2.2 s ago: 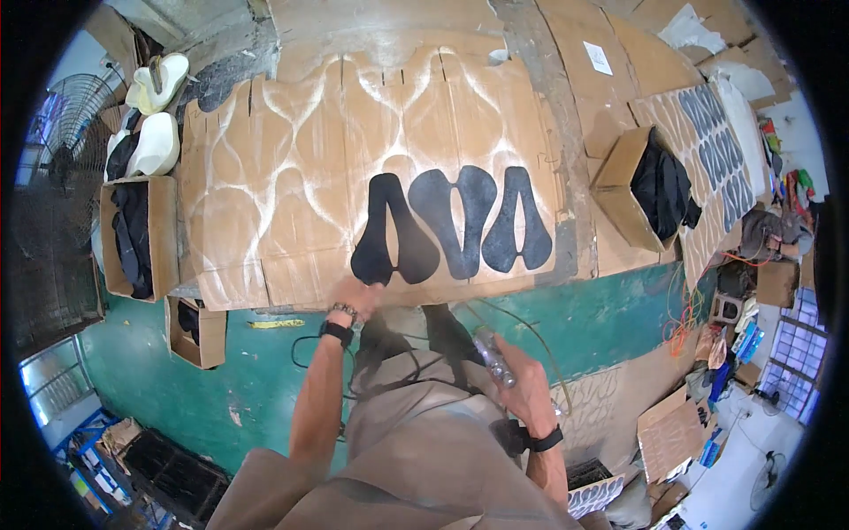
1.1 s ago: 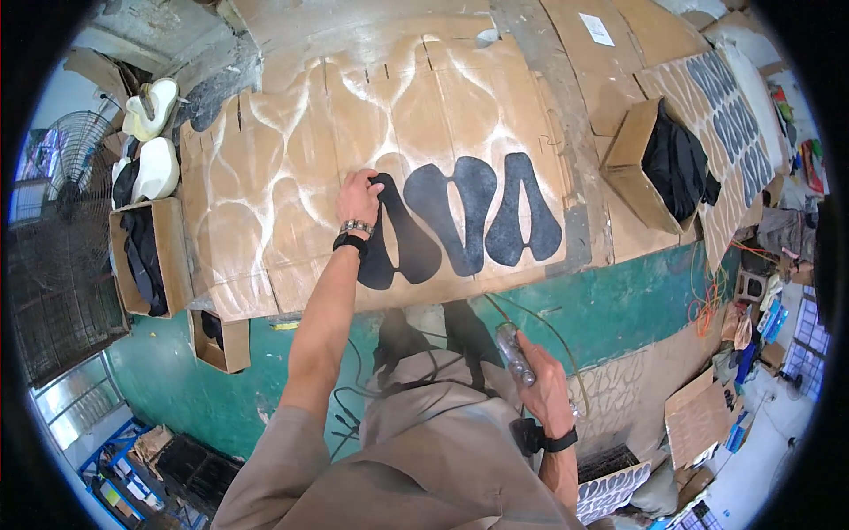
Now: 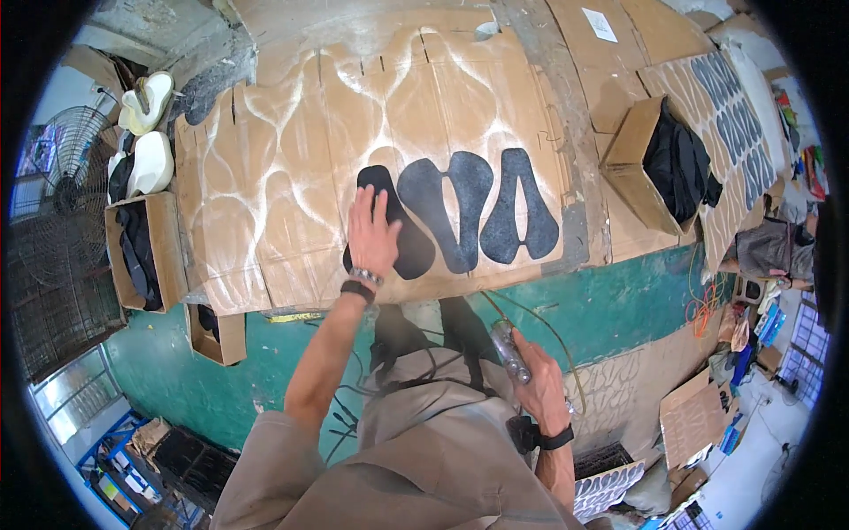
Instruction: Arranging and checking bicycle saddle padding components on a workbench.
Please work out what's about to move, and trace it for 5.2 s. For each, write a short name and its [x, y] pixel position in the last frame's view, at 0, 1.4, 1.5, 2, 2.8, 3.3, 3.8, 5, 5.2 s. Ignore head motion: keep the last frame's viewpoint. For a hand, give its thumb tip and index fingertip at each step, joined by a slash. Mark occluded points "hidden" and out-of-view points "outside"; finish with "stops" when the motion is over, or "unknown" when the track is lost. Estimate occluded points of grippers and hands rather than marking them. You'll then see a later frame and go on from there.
metal spray gun with hose: [512, 354] [472, 404] [474, 403] [482, 402] [480, 399] [481, 393] stops
left hand: [396, 223]/[385, 194] [411, 273]/[411, 270] [413, 273]/[413, 270] [416, 272]/[413, 270] [417, 274]/[414, 271] [414, 275]/[412, 272] [369, 243]/[355, 235] [382, 264]/[377, 276] [382, 265]/[377, 275]
right hand: [513, 368]/[516, 332] [473, 413]/[475, 382] [475, 413]/[476, 383] [479, 412]/[485, 382] [477, 409]/[483, 378] [478, 407]/[484, 374] [479, 405]/[484, 374] [484, 401]/[487, 372] [484, 400]/[486, 370]

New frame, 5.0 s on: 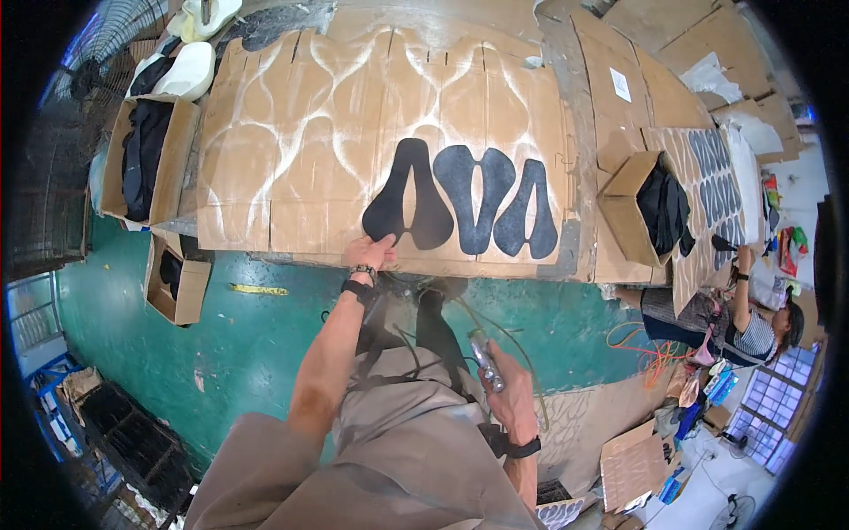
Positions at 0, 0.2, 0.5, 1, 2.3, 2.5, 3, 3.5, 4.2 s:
metal spray gun with hose: [487, 362] [485, 361] [485, 360] [490, 362] [525, 380] [525, 378] [516, 377] [539, 390] [535, 385]
left hand: [394, 235]/[384, 246] [393, 236]/[384, 245] [392, 238]/[386, 246] [381, 247]/[360, 243] unknown
right hand: [485, 374]/[492, 343] [484, 373]/[492, 342] [483, 373]/[491, 341] [486, 375]/[495, 342] [509, 401]/[525, 353] [511, 400]/[526, 351] [509, 394]/[524, 343] [519, 401]/[545, 358] [516, 401]/[533, 356]

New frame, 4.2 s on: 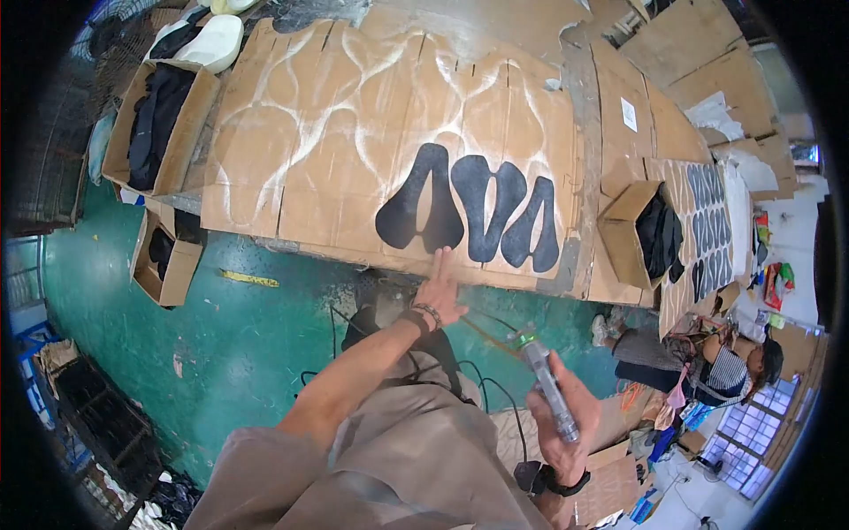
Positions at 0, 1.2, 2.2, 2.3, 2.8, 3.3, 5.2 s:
metal spray gun with hose: [548, 386] [528, 397] [529, 406] [530, 402] [518, 391] [518, 408] [558, 406]
left hand: [463, 310]/[449, 288] [457, 312]/[442, 294] [453, 310]/[437, 288] [451, 310]/[436, 288] [450, 312]/[439, 286] [450, 311]/[436, 284] [422, 315]/[408, 295]
right hand: [529, 401]/[547, 359] [519, 410]/[528, 369] [520, 418]/[530, 377] [521, 417]/[532, 375] [510, 408]/[521, 366] [509, 416]/[523, 377] [545, 415]/[560, 382]

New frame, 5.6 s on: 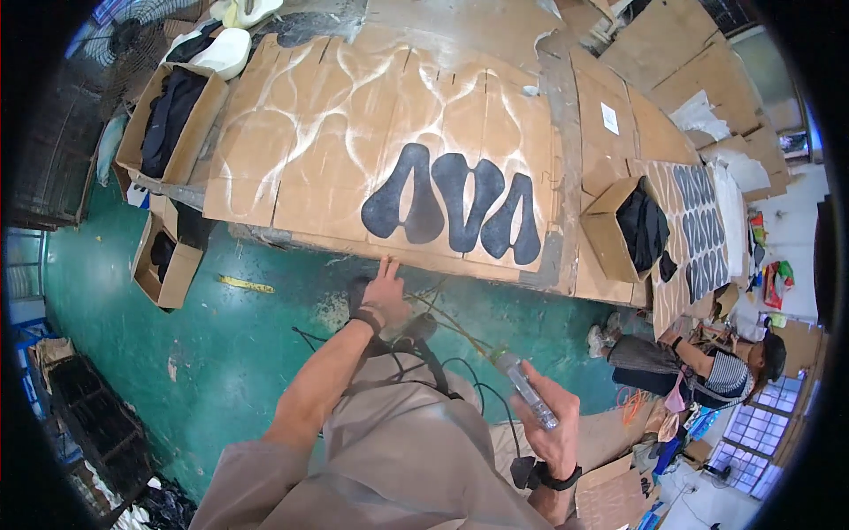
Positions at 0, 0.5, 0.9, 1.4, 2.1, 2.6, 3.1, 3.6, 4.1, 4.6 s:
metal spray gun with hose: [527, 390] [538, 396] [539, 399] [535, 364] [515, 385] [492, 394] [502, 399] [499, 420] [520, 416] [451, 387]
left hand: [408, 307]/[395, 288] [409, 307]/[395, 288] [408, 307]/[396, 288] [407, 309]/[396, 289] [403, 308]/[395, 296] [329, 329]/[319, 330] [324, 311]/[318, 312] [310, 334]/[305, 336] [321, 320]/[318, 318] unknown
right hand: [518, 398]/[529, 363] [524, 405]/[536, 370] [522, 409]/[536, 373] [519, 374]/[539, 339] [503, 394]/[516, 357] [478, 401]/[491, 364] [484, 408]/[500, 373] [496, 428]/[508, 398] [509, 424]/[526, 397] [431, 391]/[457, 359]

